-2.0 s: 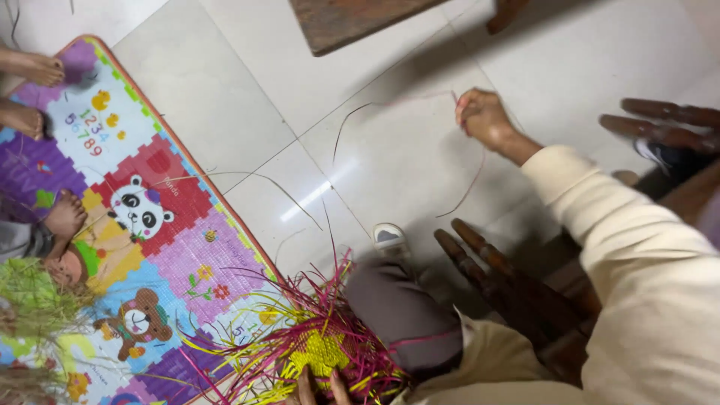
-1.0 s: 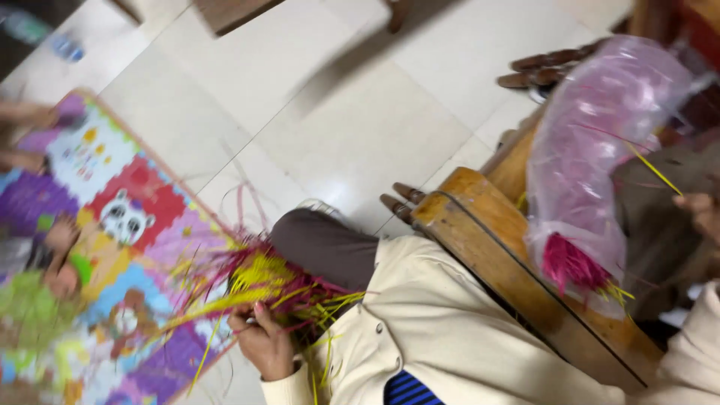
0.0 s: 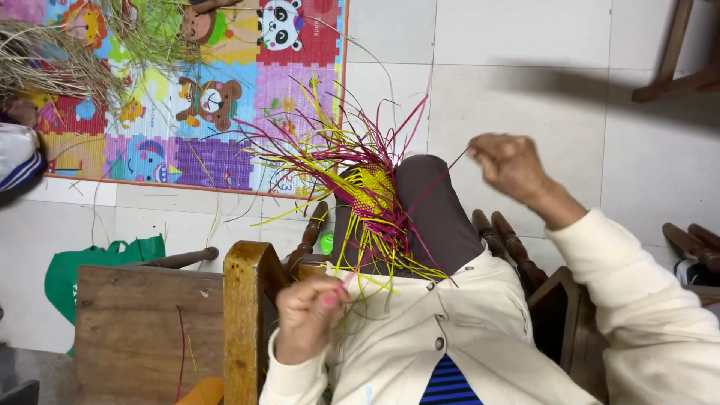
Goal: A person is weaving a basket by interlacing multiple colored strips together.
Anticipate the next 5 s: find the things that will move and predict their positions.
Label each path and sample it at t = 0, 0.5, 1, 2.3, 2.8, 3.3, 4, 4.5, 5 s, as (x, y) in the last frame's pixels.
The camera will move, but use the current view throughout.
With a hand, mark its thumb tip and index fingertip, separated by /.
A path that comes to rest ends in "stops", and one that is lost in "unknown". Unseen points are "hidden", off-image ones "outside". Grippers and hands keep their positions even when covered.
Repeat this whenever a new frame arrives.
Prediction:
single magenta strip: (405, 216) (390, 202) (358, 161) (339, 213) (285, 217) (313, 203) (315, 207) (315, 209) hidden
left hand: (332, 295)/(344, 293) (379, 202)/(392, 203) (285, 131)/(290, 124) (323, 216)/(314, 214) (287, 232)/(278, 234) (359, 215)/(358, 206) (358, 214)/(360, 211) (357, 209)/(361, 207) (358, 209)/(363, 202)
right hand: (476, 149)/(467, 153) (396, 202)/(382, 172) (403, 176)/(405, 185) (384, 188)/(382, 186) (362, 198)/(356, 184) (357, 203)/(352, 195) (357, 199)/(351, 200) (366, 205)/(351, 204) (366, 208)/(365, 205)

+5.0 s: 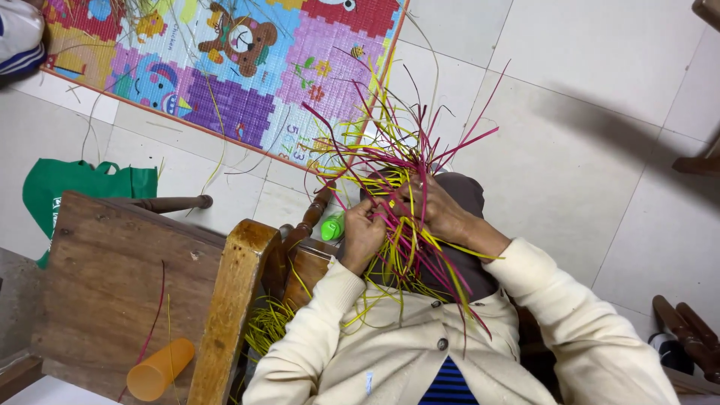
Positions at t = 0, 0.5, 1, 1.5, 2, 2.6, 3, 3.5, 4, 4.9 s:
left hand: (383, 212)/(391, 206) (385, 207)/(392, 200) (386, 207)/(392, 201) (385, 203)/(390, 198) (385, 203)/(390, 203) (367, 184)/(367, 191) (366, 220)/(364, 212) (392, 230)/(396, 226) (379, 208)/(377, 204) (385, 204)/(386, 209)
right hand: (396, 217)/(395, 213) (392, 208)/(393, 205) (398, 208)/(400, 205) (389, 183)/(392, 182) (397, 203)/(388, 201) (409, 245)/(402, 258) (399, 241)/(394, 233) (411, 209)/(410, 211) (409, 199)/(413, 197) (394, 195)/(387, 201)

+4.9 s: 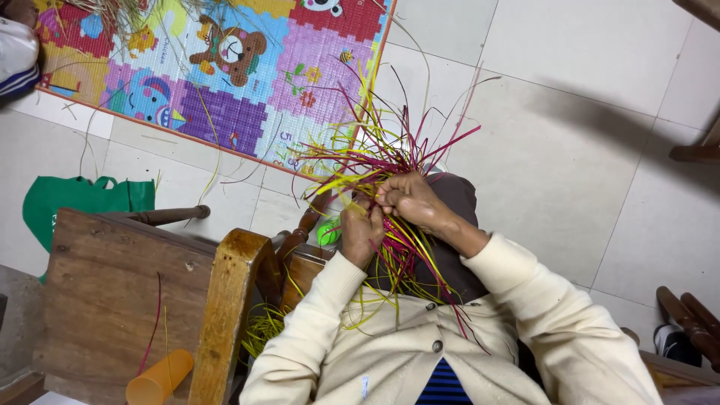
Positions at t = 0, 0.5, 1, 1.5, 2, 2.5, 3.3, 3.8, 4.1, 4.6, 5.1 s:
left hand: (376, 207)/(377, 212) (373, 198)/(379, 205) (369, 199)/(376, 205) (369, 196)/(372, 204) (371, 194)/(371, 201) (370, 200)/(374, 208) (366, 204)/(370, 213) (360, 198)/(346, 206) (361, 201)/(364, 192) (356, 204)/(362, 196) (358, 206)/(357, 212)
right hand: (383, 198)/(377, 204) (382, 196)/(383, 190) (390, 224)/(398, 228) (379, 201)/(375, 201) (380, 211)/(370, 209) (400, 207)/(400, 209) (380, 207)/(378, 206) (382, 201)/(387, 204) stops

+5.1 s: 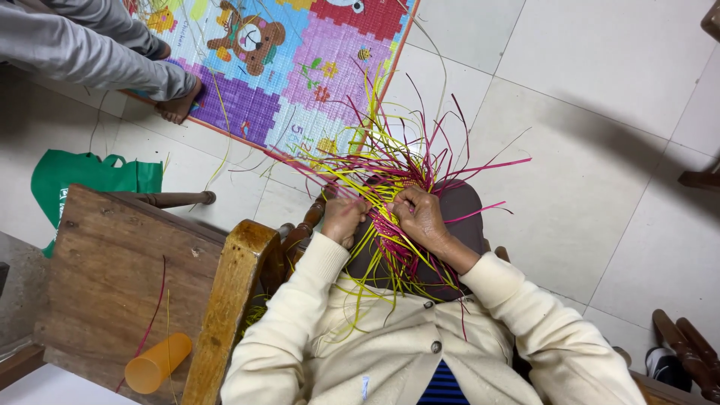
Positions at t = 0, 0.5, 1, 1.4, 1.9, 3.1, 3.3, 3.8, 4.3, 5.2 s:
left hand: (368, 206)/(366, 212) (378, 206)/(380, 200) (383, 210)/(387, 203) (381, 212)/(382, 208) (384, 209)/(388, 208) (380, 203)/(384, 213) (380, 203)/(384, 211) (382, 207)/(386, 213) (382, 207)/(388, 211) (374, 219)/(379, 216)
right hand: (393, 203)/(395, 206) (398, 205)/(396, 212) (394, 207)/(392, 213) (386, 205)/(378, 199) (397, 215)/(392, 211) (398, 214)/(396, 211) (401, 210)/(395, 207) (401, 203)/(398, 203) (405, 206)/(398, 201) (392, 213)/(374, 208)

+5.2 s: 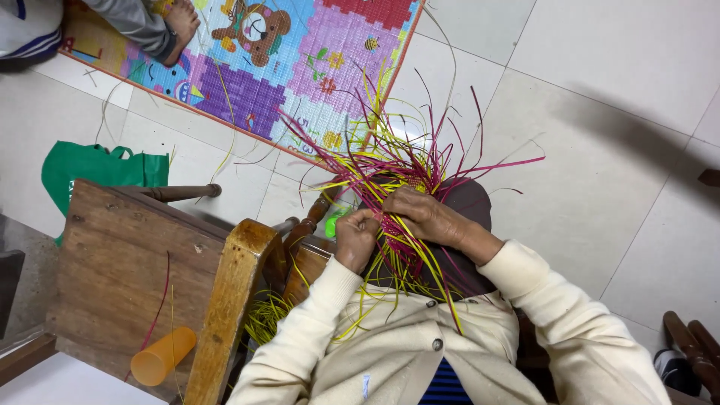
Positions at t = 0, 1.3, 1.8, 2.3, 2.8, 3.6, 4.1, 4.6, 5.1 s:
left hand: (379, 218)/(384, 215) (381, 214)/(385, 208) (383, 210)/(386, 212) (384, 206)/(388, 213) (391, 205)/(391, 212) (393, 201)/(394, 202) (396, 199)/(391, 207) (382, 194)/(379, 204) (371, 177)/(370, 182)
right hand: (397, 214)/(378, 209) (390, 209)/(381, 204) (393, 201)/(386, 202) (395, 215)/(393, 214) (396, 201)/(392, 196) (399, 200)/(396, 200) (395, 211)/(399, 212) (381, 242)/(393, 230) (380, 249)/(392, 237)

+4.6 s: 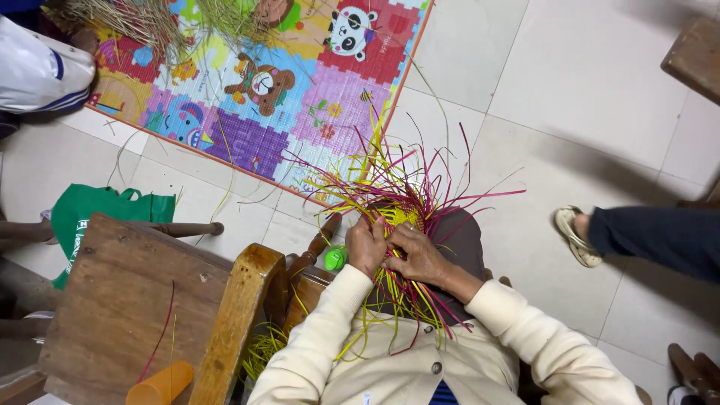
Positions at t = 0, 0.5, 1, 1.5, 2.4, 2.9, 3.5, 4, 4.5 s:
yellow and magenta partly woven basket: (396, 225) (396, 229) (400, 231) (399, 237) (401, 256) (418, 270) (410, 257) (410, 264) (413, 262)
left hand: (379, 219)/(376, 229) (368, 205)/(368, 210) (348, 203)/(350, 208) (391, 243)/(391, 244) (391, 255)/(383, 255) (406, 261)/(398, 261) (398, 259)/(392, 259) (397, 260)/(392, 258) (405, 266)/(396, 265)
right hand: (380, 262)/(390, 250) (379, 267)/(389, 256) (382, 271)/(393, 260) (383, 269)/(390, 262) (434, 331)/(422, 319) (473, 365)/(462, 367) (462, 352)/(450, 345) (460, 374)/(457, 372) (508, 251)/(506, 237)

